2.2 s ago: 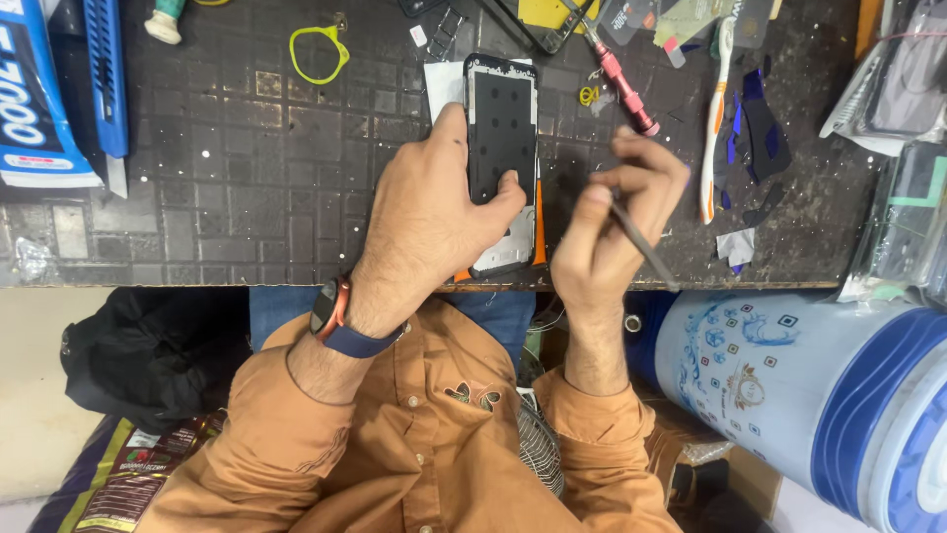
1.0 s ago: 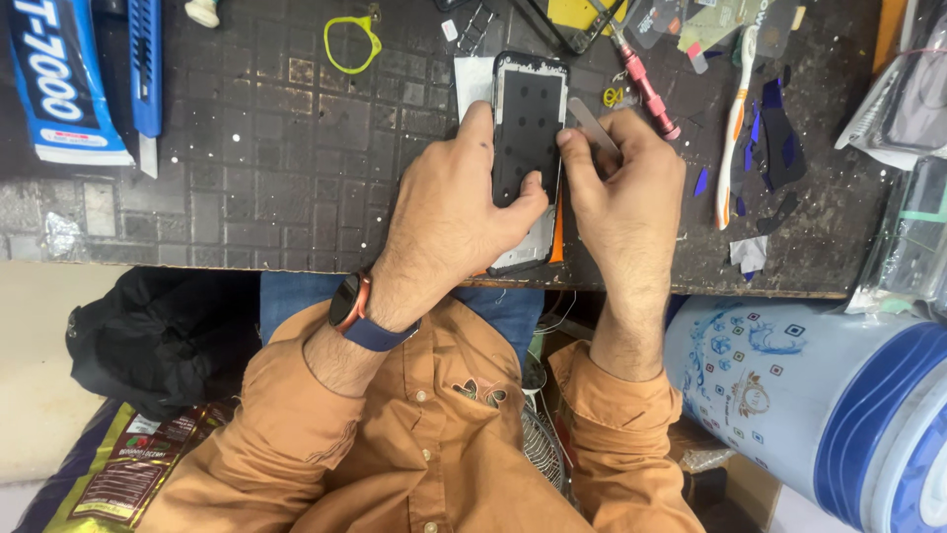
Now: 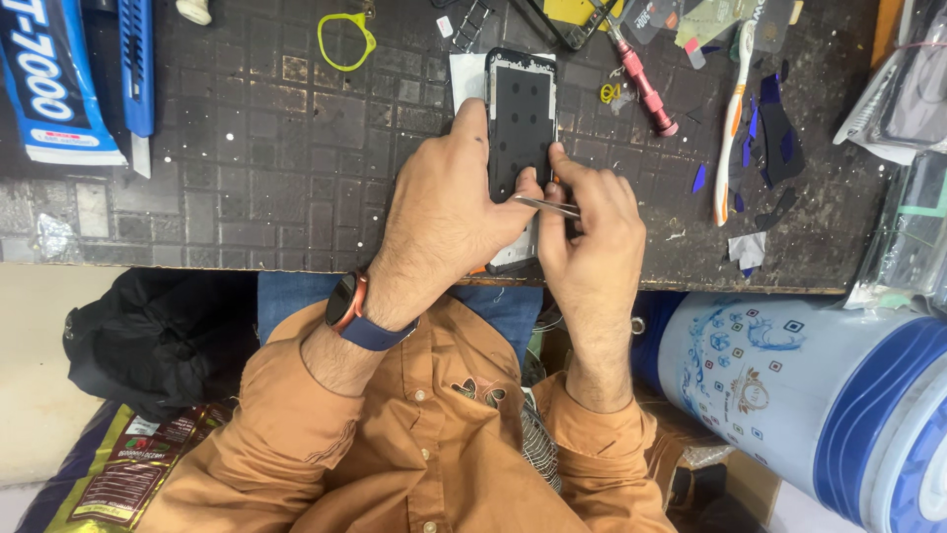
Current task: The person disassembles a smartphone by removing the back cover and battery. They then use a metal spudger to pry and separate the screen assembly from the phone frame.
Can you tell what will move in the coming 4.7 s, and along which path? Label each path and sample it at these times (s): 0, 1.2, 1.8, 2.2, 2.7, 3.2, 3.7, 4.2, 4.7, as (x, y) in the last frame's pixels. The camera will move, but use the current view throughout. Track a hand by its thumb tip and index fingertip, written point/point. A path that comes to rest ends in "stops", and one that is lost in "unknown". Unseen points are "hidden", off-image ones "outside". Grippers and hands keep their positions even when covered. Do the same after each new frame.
black and silver smartphone frame: (521, 157) (490, 206) (493, 188) (495, 190) (496, 189) (495, 190) (491, 197) (488, 202) (485, 205)
metal tweezers: (559, 209) (630, 170) (602, 238) (593, 236) (577, 240) (565, 243) (552, 238) (549, 246) (552, 222)
left hand: (531, 177)/(485, 144) (494, 220)/(461, 104) (499, 212)/(464, 139) (500, 218)/(462, 150) (498, 217)/(463, 147) (498, 217)/(462, 142) (493, 217)/(460, 141) stops
right hand: (551, 193)/(555, 151) (590, 163)/(596, 150) (559, 195)/(580, 200) (551, 190)/(573, 196) (540, 188)/(559, 191) (541, 186)/(552, 192) (536, 185)/(540, 189) (534, 189)/(537, 190) (534, 176)/(539, 182)

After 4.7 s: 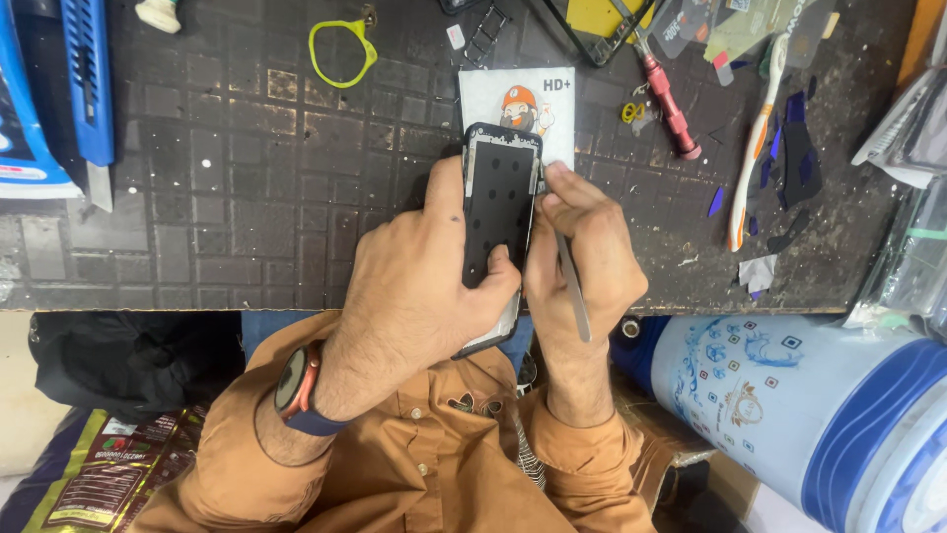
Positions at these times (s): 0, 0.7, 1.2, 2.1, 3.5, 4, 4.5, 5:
metal tweezers: (567, 259) (576, 249) (584, 242) (609, 202) (536, 147) (570, 173) (540, 133) (566, 125)
left hand: (499, 255)/(467, 167) (502, 249)/(466, 166) (504, 254)/(465, 175) (504, 255)/(462, 180) (499, 250)/(459, 190) stops
right hand: (549, 206)/(555, 216) (558, 195)/(562, 206) (562, 183)/(571, 202) (591, 156)/(594, 151) (568, 134)/(571, 138) (542, 163)/(554, 159) (568, 145)/(570, 148) (546, 136)/(558, 140)

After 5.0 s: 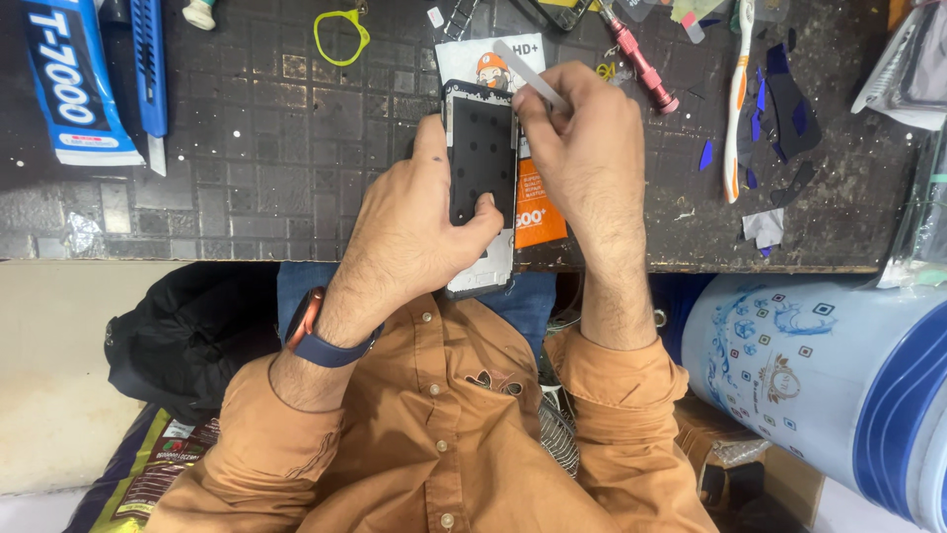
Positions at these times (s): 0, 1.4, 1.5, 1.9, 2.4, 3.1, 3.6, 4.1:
black and silver smartphone frame: (479, 188) (504, 266) (490, 253) (470, 109) (465, 103) stops
metal tweezers: (540, 86) (565, 105) (567, 107) (661, 184) (582, 271) (541, 287) (541, 292) (542, 278)
left hand: (487, 202)/(446, 151) (481, 308)/(494, 247) (497, 282)/(501, 221) (491, 121)/(446, 88) (489, 106)/(442, 72) stops
right hand: (524, 97)/(536, 102) (597, 152)/(579, 139) (582, 128)/(561, 122) (609, 170)/(627, 160) (546, 233)/(566, 233) (519, 228)/(531, 232) (522, 226)/(531, 234) (521, 219)/(530, 227)

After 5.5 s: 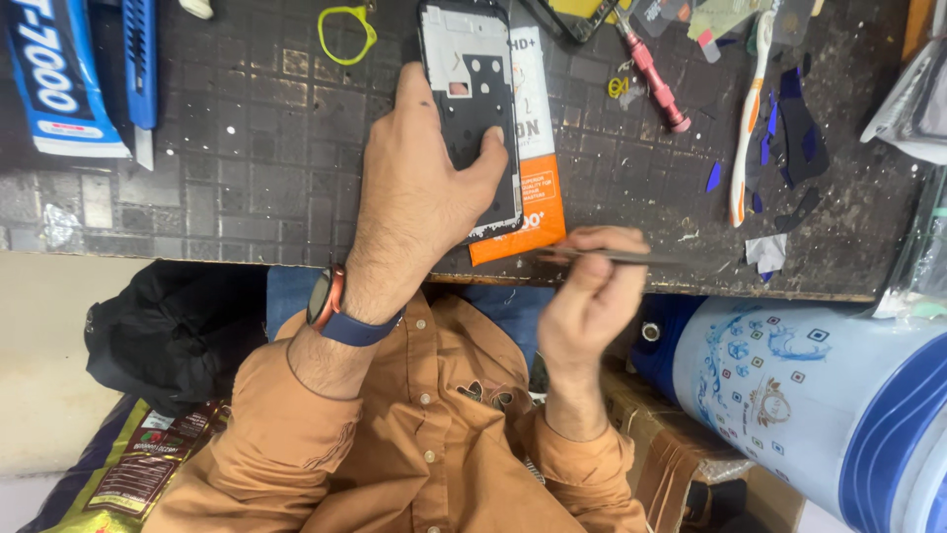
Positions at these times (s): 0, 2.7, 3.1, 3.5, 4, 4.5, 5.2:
metal tweezers: (614, 258) (704, 128) stops
long steel tweezers: hidden hidden hidden (729, 235) (652, 298) (562, 312) (558, 313)

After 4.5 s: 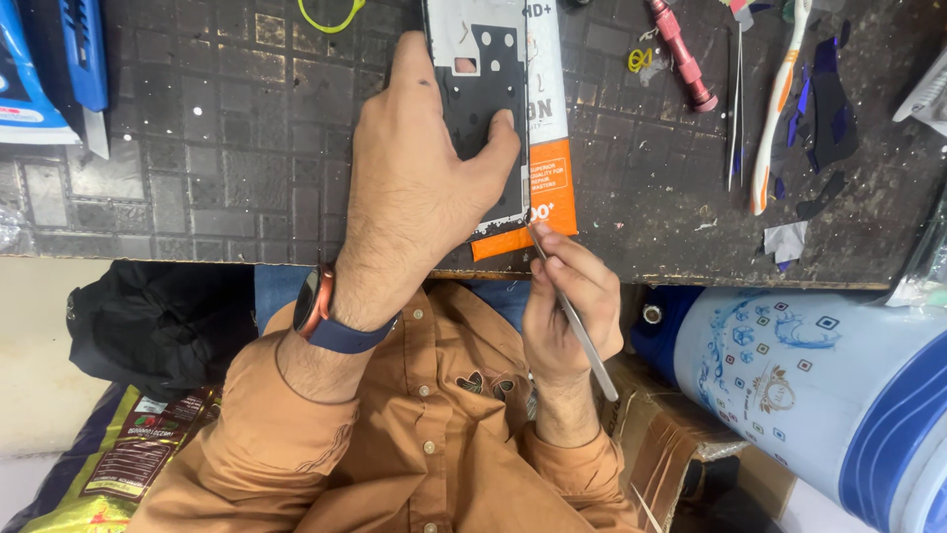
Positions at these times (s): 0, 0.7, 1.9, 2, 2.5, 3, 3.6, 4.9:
long steel tweezers: (571, 311) (567, 312) (556, 306) (555, 314) (559, 297) (550, 305) (552, 287) (580, 269)
right hand: (540, 254)/(557, 259) (536, 254)/(553, 261) (532, 243)/(544, 255) (532, 248)/(545, 259) (533, 232)/(541, 242) (531, 234)/(537, 243) (533, 218)/(536, 231) (538, 208)/(560, 219)

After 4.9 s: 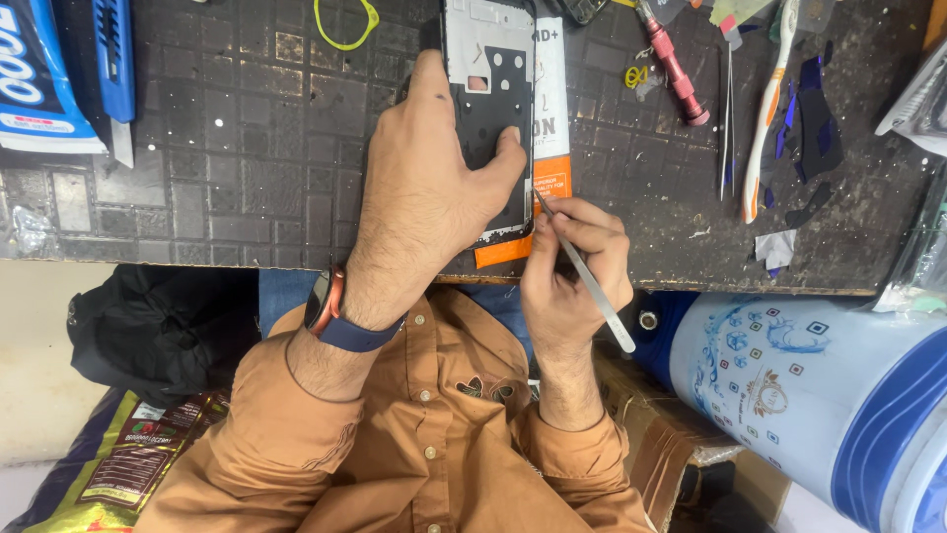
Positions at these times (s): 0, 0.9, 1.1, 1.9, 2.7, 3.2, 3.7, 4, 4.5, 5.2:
long steel tweezers: (584, 272) (578, 269) (571, 270) (569, 259) (571, 257) (570, 242) (596, 240) (565, 171) (517, 159) (506, 136)
right hand: (545, 214)/(565, 225) (542, 208)/(562, 223) (540, 202)/(557, 217) (541, 193)/(557, 204) (543, 188)/(557, 202) (543, 177)/(557, 188) (561, 172)/(578, 183) (549, 160)/(565, 156) (552, 147)/(555, 144) (546, 145)/(550, 142)

